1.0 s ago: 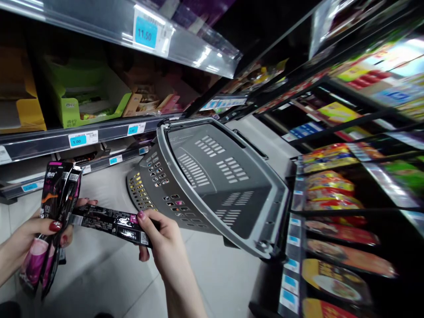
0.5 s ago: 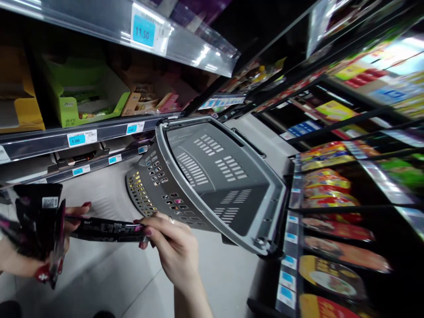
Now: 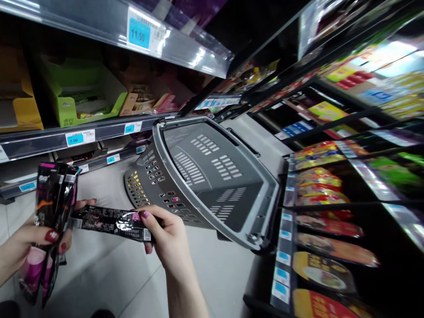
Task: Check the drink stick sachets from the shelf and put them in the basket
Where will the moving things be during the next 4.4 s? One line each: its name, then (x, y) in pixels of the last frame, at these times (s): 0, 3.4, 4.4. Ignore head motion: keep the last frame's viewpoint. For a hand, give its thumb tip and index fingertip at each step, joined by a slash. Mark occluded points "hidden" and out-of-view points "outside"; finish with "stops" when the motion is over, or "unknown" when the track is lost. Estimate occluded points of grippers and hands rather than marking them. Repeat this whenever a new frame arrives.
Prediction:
bunch of black and magenta drink stick sachets: (49, 230) (66, 249) (53, 243)
left hand: (53, 233)/(80, 207) (72, 258)/(79, 238) (50, 254)/(75, 237)
right hand: (139, 210)/(132, 213) (223, 170)/(220, 170) (162, 213)/(144, 208)

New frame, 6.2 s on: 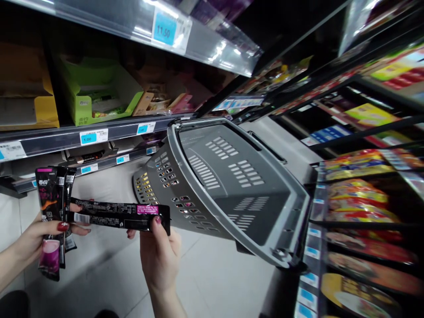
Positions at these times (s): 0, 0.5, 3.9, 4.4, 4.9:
black and magenta drink stick sachet: (119, 216) (119, 216) (126, 218) (125, 221) (249, 198)
bunch of black and magenta drink stick sachets: (53, 221) (53, 221) (51, 230) (50, 225) hidden
left hand: (67, 223)/(84, 202) (66, 223)/(83, 206) (54, 246)/(65, 231) (57, 225)/(68, 206) unknown
right hand: (153, 214)/(136, 228) (158, 216)/(138, 225) (158, 204)/(156, 216) (162, 216)/(157, 224) (274, 186)/(286, 194)

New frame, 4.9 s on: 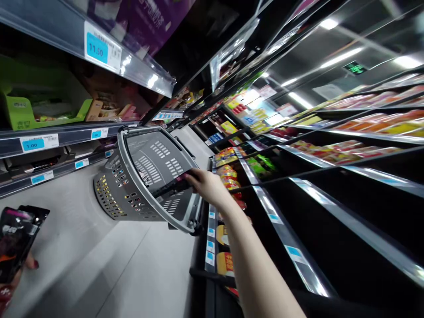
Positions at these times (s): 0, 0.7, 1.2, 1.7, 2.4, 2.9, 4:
black and magenta drink stick sachet: hidden (17, 279) (58, 248) (70, 236) (65, 225) stops
bunch of black and magenta drink stick sachets: hidden hidden (9, 286) outside outside outside outside
right hand: (184, 176)/(189, 181) (49, 232)/(51, 213) (95, 212)/(98, 215) (96, 222)/(101, 215) (99, 209)/(98, 209) stops

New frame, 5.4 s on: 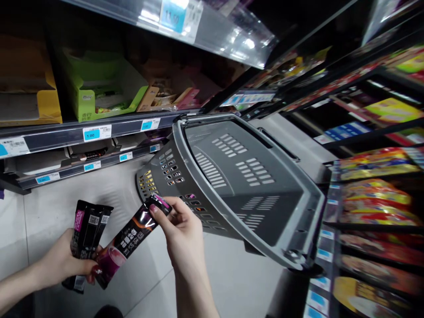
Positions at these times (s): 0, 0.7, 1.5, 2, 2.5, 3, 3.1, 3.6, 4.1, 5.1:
black and magenta drink stick sachet: (131, 238) (143, 244) (128, 238) (127, 239) (132, 241) (339, 187) (266, 188) hidden hidden hidden
bunch of black and magenta drink stick sachets: (86, 245) (75, 241) (57, 212) (57, 212) (62, 218) (76, 229) (78, 231) (91, 241) (80, 226) (59, 210)
left hand: (105, 265)/(98, 265) (92, 230)/(81, 233) (78, 219)/(73, 217) (79, 219)/(73, 215) (81, 221)/(77, 217) unknown
right hand: (150, 204)/(155, 206) (185, 229)/(185, 244) (174, 241)/(178, 246) (175, 241)/(179, 248) (173, 244)/(173, 251) (381, 182)/(381, 195) (293, 173)/(308, 185) (175, 209)/(165, 211) (151, 204)/(151, 213) (137, 222)/(134, 220)

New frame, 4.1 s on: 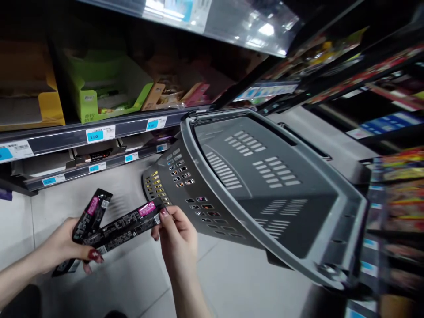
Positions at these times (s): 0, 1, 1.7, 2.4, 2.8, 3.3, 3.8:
black and magenta drink stick sachet: (118, 232) (117, 224) (125, 231) (144, 250) (146, 254) (145, 253) (134, 245)
bunch of black and magenta drink stick sachets: (83, 230) (61, 212) (70, 226) (91, 266) (95, 267) (93, 269) (67, 218)
left hand: (103, 256)/(103, 239) (83, 210)/(74, 214) (89, 217)/(88, 205) (97, 269)/(103, 261) (116, 288)/(113, 296) (103, 272)/(114, 273) (85, 230)/(84, 218)
right hand: (158, 208)/(157, 217) (142, 227)/(139, 224) (155, 249)/(157, 211) (158, 218)/(164, 217) (159, 216)/(165, 216) (165, 215)/(170, 218) (173, 256)/(176, 263)

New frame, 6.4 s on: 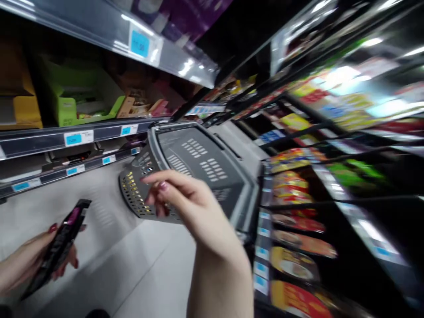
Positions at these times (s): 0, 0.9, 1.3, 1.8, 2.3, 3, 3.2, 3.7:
bunch of black and magenta drink stick sachets: hidden (80, 234) (81, 235) (66, 221) (83, 221) (43, 250) (35, 230) (79, 221)
right hand: (153, 176)/(142, 177) (102, 209)/(107, 221) (90, 225)/(95, 213) (97, 215)/(94, 207) (102, 210)/(100, 200) (70, 232)/(64, 229) (68, 234)/(63, 234) (96, 213)/(99, 213)

